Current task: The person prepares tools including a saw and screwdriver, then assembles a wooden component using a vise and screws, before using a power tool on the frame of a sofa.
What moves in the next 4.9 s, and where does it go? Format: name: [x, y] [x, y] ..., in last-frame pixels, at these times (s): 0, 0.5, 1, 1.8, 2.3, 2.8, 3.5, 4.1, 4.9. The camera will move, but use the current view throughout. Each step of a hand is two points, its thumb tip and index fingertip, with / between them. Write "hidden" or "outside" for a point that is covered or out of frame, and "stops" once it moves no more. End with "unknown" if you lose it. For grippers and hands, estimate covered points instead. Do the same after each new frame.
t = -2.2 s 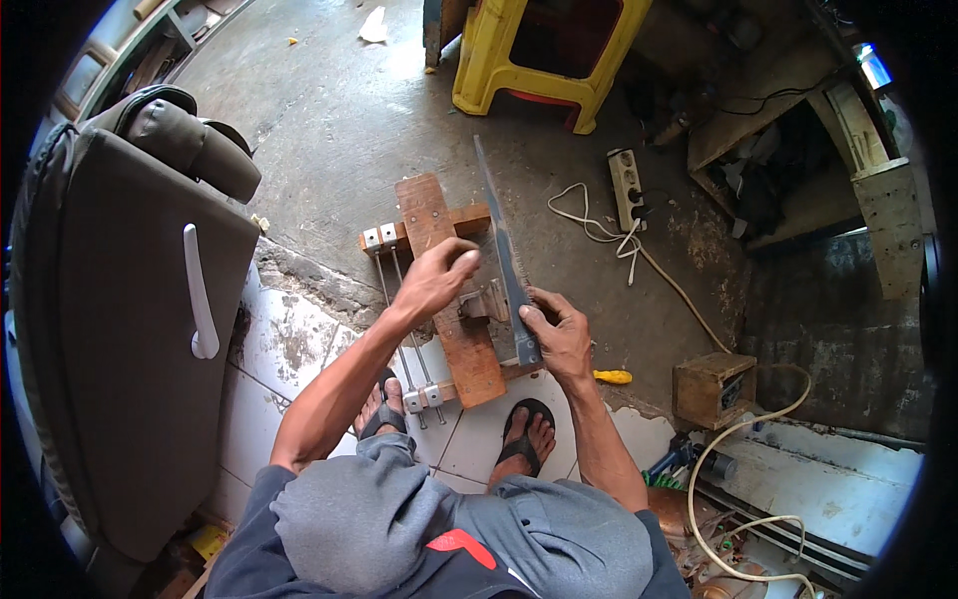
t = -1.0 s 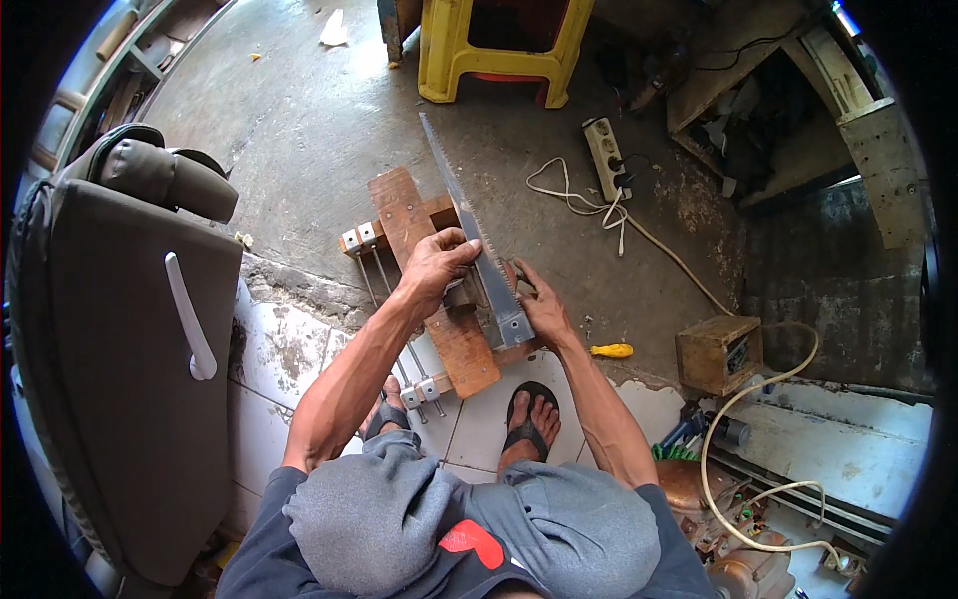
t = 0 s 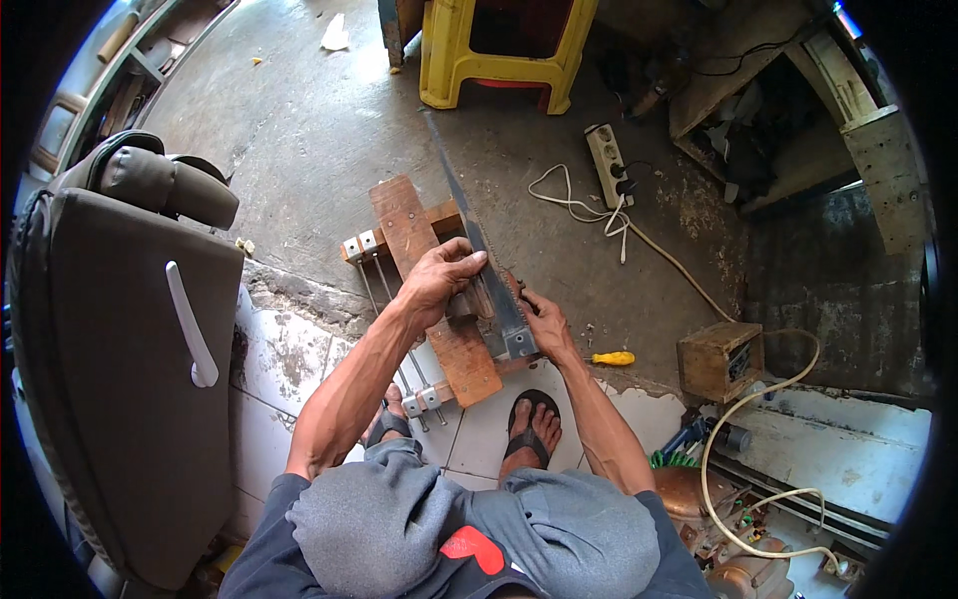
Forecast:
right hand: [517, 300]/[515, 293] [521, 303]/[520, 297] [520, 307]/[523, 292] [549, 308]/[533, 292] [539, 330]/[523, 313] [518, 299]/[514, 291] [520, 289]/[511, 292] [535, 303]/[527, 300] [516, 281]/[515, 308]

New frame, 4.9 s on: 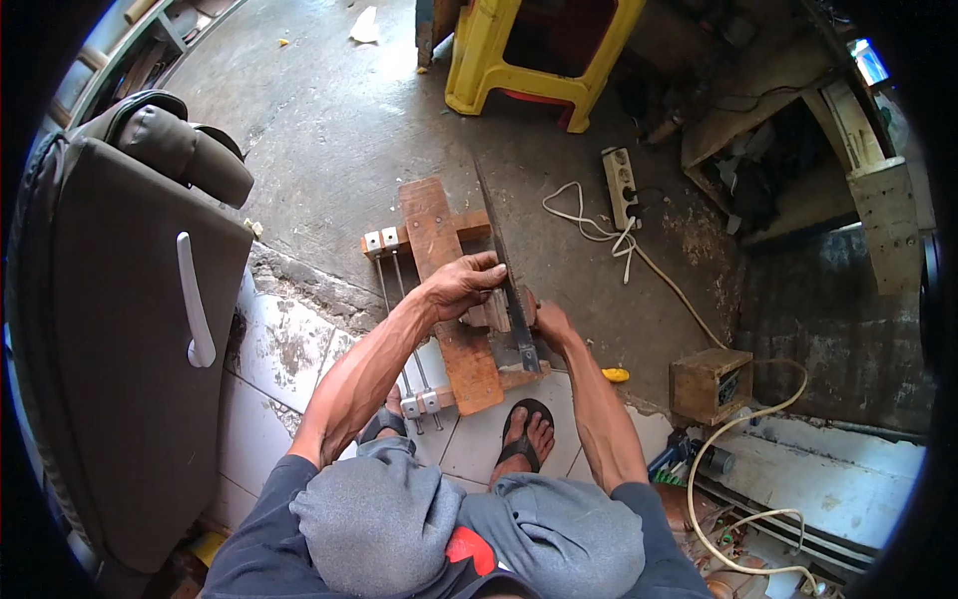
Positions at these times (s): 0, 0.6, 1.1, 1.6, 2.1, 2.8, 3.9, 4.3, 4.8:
right hand: [527, 292]/[523, 318] [526, 256]/[526, 271] [562, 310]/[548, 323] [550, 322]/[537, 338] [529, 283]/[524, 298] [537, 300]/[538, 320] [538, 270]/[529, 289] [561, 285]/[538, 309] [559, 308]/[543, 330]

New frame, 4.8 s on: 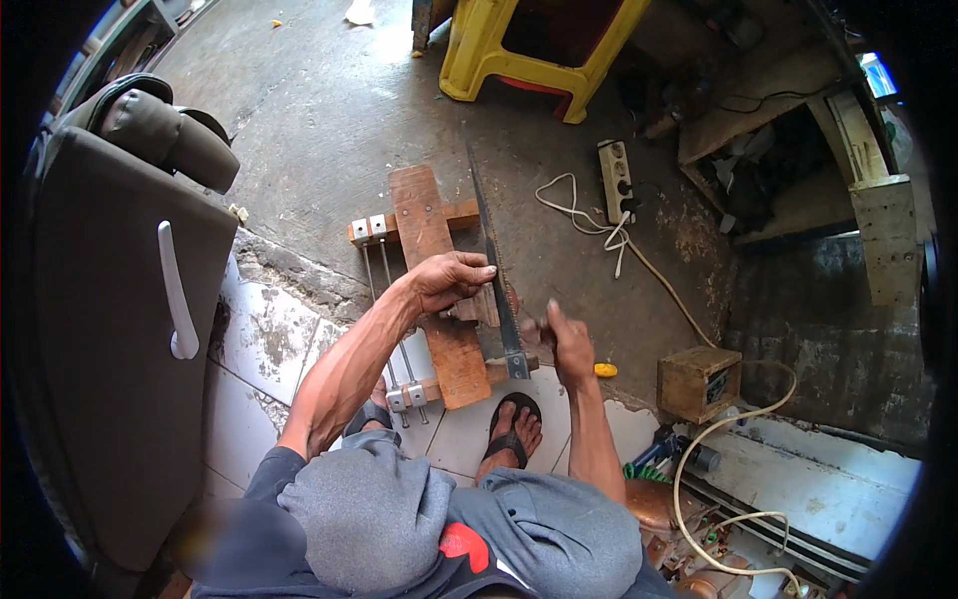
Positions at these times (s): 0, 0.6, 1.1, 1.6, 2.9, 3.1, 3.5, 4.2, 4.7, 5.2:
long toothed saw blade: [495, 267] [496, 267] [490, 269] [490, 265] [488, 247] [493, 248] [496, 244] [501, 247] [495, 248] [482, 251]
left hand: [494, 268]/[494, 273] [494, 268]/[495, 272] [491, 269]/[492, 273] [492, 270]/[494, 274] [484, 244]/[503, 266] [469, 199]/[493, 206] [458, 136]/[469, 128] [466, 183]/[486, 186] [494, 261]/[500, 286] [447, 261]/[444, 261]
right hand: [544, 301]/[527, 324] [546, 310]/[524, 331] [528, 312]/[522, 333] [521, 302]/[517, 320] [529, 267]/[521, 288] [529, 268]/[525, 296] [536, 270]/[526, 298] [539, 268]/[532, 298] [534, 264]/[530, 293] [522, 273]/[518, 297]

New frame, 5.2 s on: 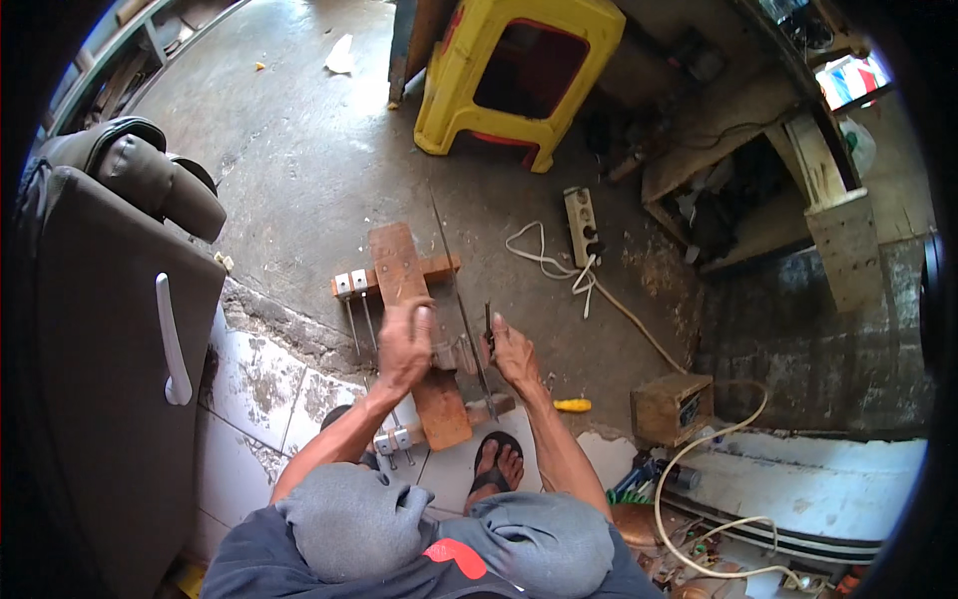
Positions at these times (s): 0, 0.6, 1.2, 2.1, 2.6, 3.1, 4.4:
long toothed saw blade: [458, 299] [498, 304] [562, 324] [519, 347] [491, 330] [490, 326] [467, 275]
wooden stand with metal rod brackets: [419, 338] [434, 325] [522, 313] [456, 339] [430, 325] [421, 325] [400, 260]
small rusty bench vise: [461, 355] [473, 340] [525, 344] [469, 370] [438, 363] [441, 362] [500, 222]
left hand: [426, 310]/[423, 309] [378, 335]/[385, 351] [518, 319]/[518, 329] [423, 358]/[402, 348] [383, 349]/[369, 336] [359, 229]/[364, 239] [339, 345]/[338, 286]
right hand: [496, 317]/[493, 339] [494, 375]/[492, 381] [510, 436]/[506, 431] [494, 393]/[489, 388] [476, 357]/[465, 353] [462, 383]/[464, 358] [544, 258]/[540, 234]

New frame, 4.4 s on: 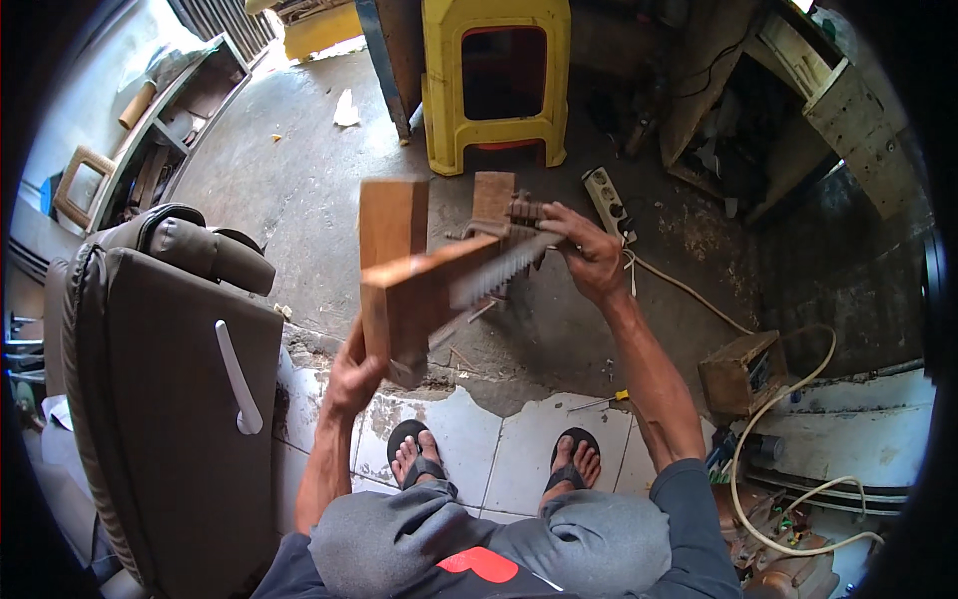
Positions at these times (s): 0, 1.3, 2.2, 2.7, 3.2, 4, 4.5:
long toothed saw blade: [491, 279] [567, 352] [581, 361] stops
wooden stand with metal rod brackets: [427, 277] [502, 342] [519, 345] stops
small rusty bench vise: [516, 225] [524, 297] [543, 305] stops
left hand: [383, 360]/[379, 311] [461, 409]/[466, 397] [479, 444]/[499, 410] [473, 430]/[482, 416] [484, 427]/[487, 413] stops
right hand: [559, 246]/[546, 224] [597, 326]/[609, 304] [610, 311]/[571, 319] [705, 393]/[710, 390] [605, 407]/[603, 404] [588, 413]/[588, 409] [585, 414]/[583, 409]

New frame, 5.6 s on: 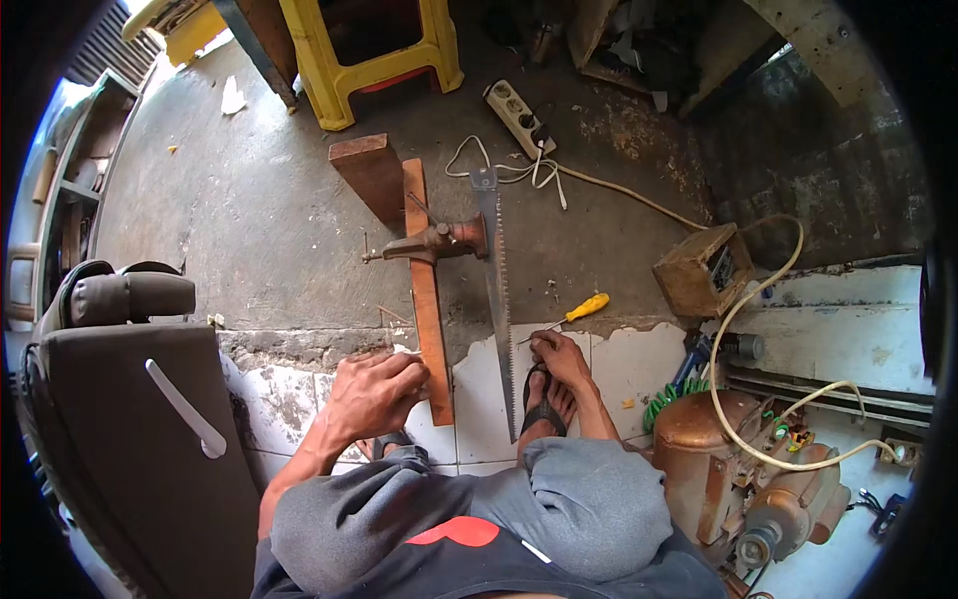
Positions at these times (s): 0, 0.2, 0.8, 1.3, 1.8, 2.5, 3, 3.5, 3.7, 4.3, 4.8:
long toothed saw blade: [500, 292] [497, 259] [523, 170] [503, 199] [505, 197] [502, 189] [506, 173] [497, 171] [499, 174] stops
wooden stand with metal rod brackets: [425, 292] [429, 280] [470, 225] [459, 244] [488, 236] [490, 236] [489, 229] [487, 227] [489, 229] [495, 234] [495, 234]
small rusty bench vise: [440, 243] [430, 221] [445, 184] [422, 199] [442, 230] [450, 226] [450, 213] [453, 213] [454, 215] [479, 226] [466, 225]
yellow-handled screwdriver: [581, 310] [581, 310] [581, 310] [581, 310] [581, 310] [581, 310] [581, 310] [548, 317] stops
left hand: [425, 393]/[422, 377] [445, 384]/[439, 368] [546, 302]/[529, 286] [336, 241]/[302, 212] [362, 310]/[339, 295] [376, 307]/[353, 290] [373, 292]/[350, 274] [373, 289]/[350, 273] [376, 295]/[352, 277] [407, 326]/[379, 306] [403, 324]/[377, 304]
right hand: [537, 341]/[535, 336] [543, 344]/[541, 340] [567, 304]/[530, 299] [542, 311]/[516, 307] [573, 282]/[563, 266] [567, 294]/[579, 273] [571, 312]/[575, 307] [504, 322]/[512, 317] [468, 294]/[458, 296] [483, 285]/[463, 293] [481, 285]/[459, 292]

